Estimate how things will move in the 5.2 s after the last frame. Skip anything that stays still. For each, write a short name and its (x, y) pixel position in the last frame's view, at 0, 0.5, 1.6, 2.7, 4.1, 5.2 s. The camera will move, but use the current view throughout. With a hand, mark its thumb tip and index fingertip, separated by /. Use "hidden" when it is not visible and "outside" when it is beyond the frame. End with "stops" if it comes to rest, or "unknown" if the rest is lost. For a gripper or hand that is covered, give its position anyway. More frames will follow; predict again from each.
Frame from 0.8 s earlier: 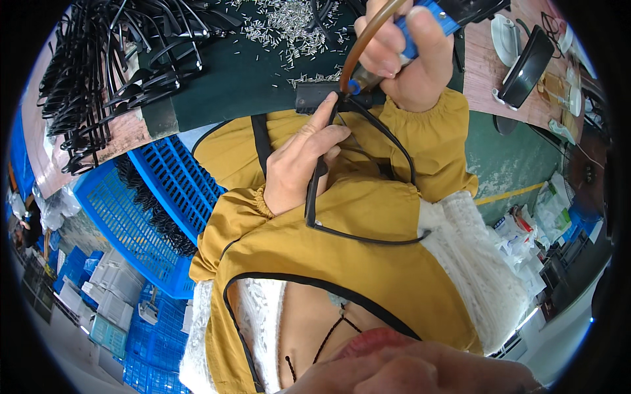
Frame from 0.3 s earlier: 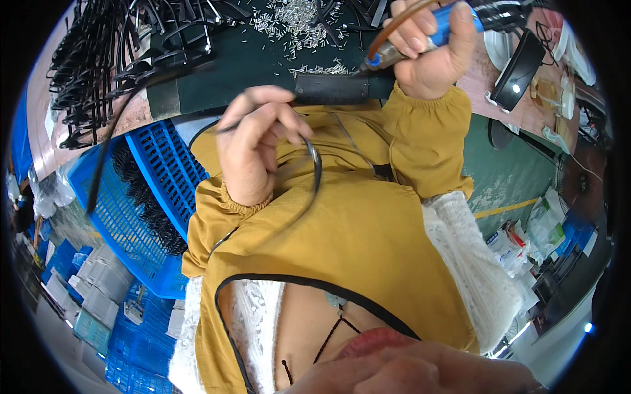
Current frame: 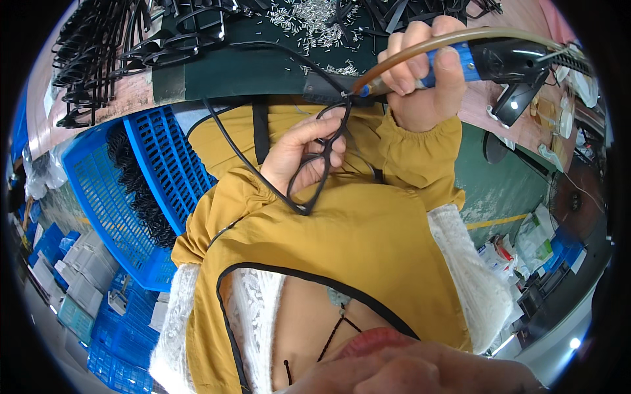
blue and black electric screwdriver: (458, 63) (452, 63) (501, 53) (481, 62) (502, 45) (502, 45)
black eyeglass frame: (326, 152) (325, 151) (129, 158) hidden hidden hidden
black eyeglass frame: hidden hidden hidden hidden (281, 122) (242, 97)
black eyeglass temple arm: hidden hidden hidden hidden (374, 55) (337, 119)
left hand: (333, 121)/(348, 123) (334, 118)/(343, 112) (112, 132)/(90, 126) unknown
right hand: (453, 56)/(436, 37) (428, 53)/(420, 35) (501, 35)/(493, 38) (517, 59)/(521, 54) (346, 60)/(346, 52) outside

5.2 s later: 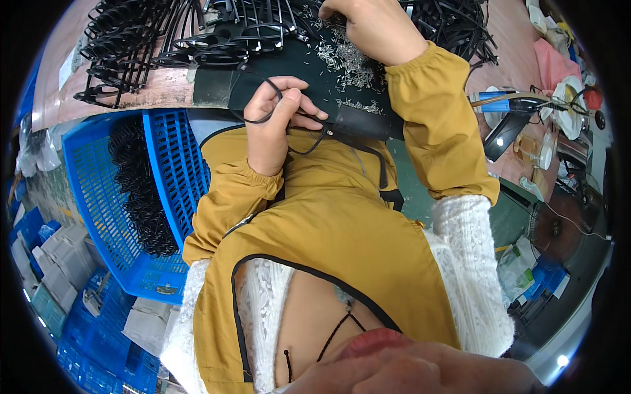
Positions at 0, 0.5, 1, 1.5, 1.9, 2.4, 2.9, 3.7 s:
blue and black electric screwdriver: (496, 102) (496, 102) (496, 102) (496, 102) (494, 98) (459, 70) (458, 116) (451, 73)
black eyeglass frame: (286, 116) (296, 111) (348, 164) (350, 160) (351, 140) (344, 138) (351, 174) (335, 160)
black eyeglass temple arm: (365, 148) (358, 169) (339, 199) (335, 178) (325, 244) (322, 244) (271, 192) (260, 223)
black eyeglass temple arm: hidden (471, 114) (407, 104) (380, 88) (359, 72) (334, 62) (320, 90) (327, 82)
left hand: (292, 87)/(303, 83) (286, 80)/(328, 97) (357, 141)/(376, 146) (357, 134)/(378, 138) (354, 99)/(364, 91) (346, 110)/(366, 101) (361, 142)/(367, 144) (334, 117)/(366, 120)
right hand: outside (461, 103)/(457, 97) (382, 107)/(383, 101) (380, 117)/(381, 107) (511, 92)/(497, 77) (484, 62)/(462, 24) (457, 120)/(450, 91) (476, 55)/(461, 45)

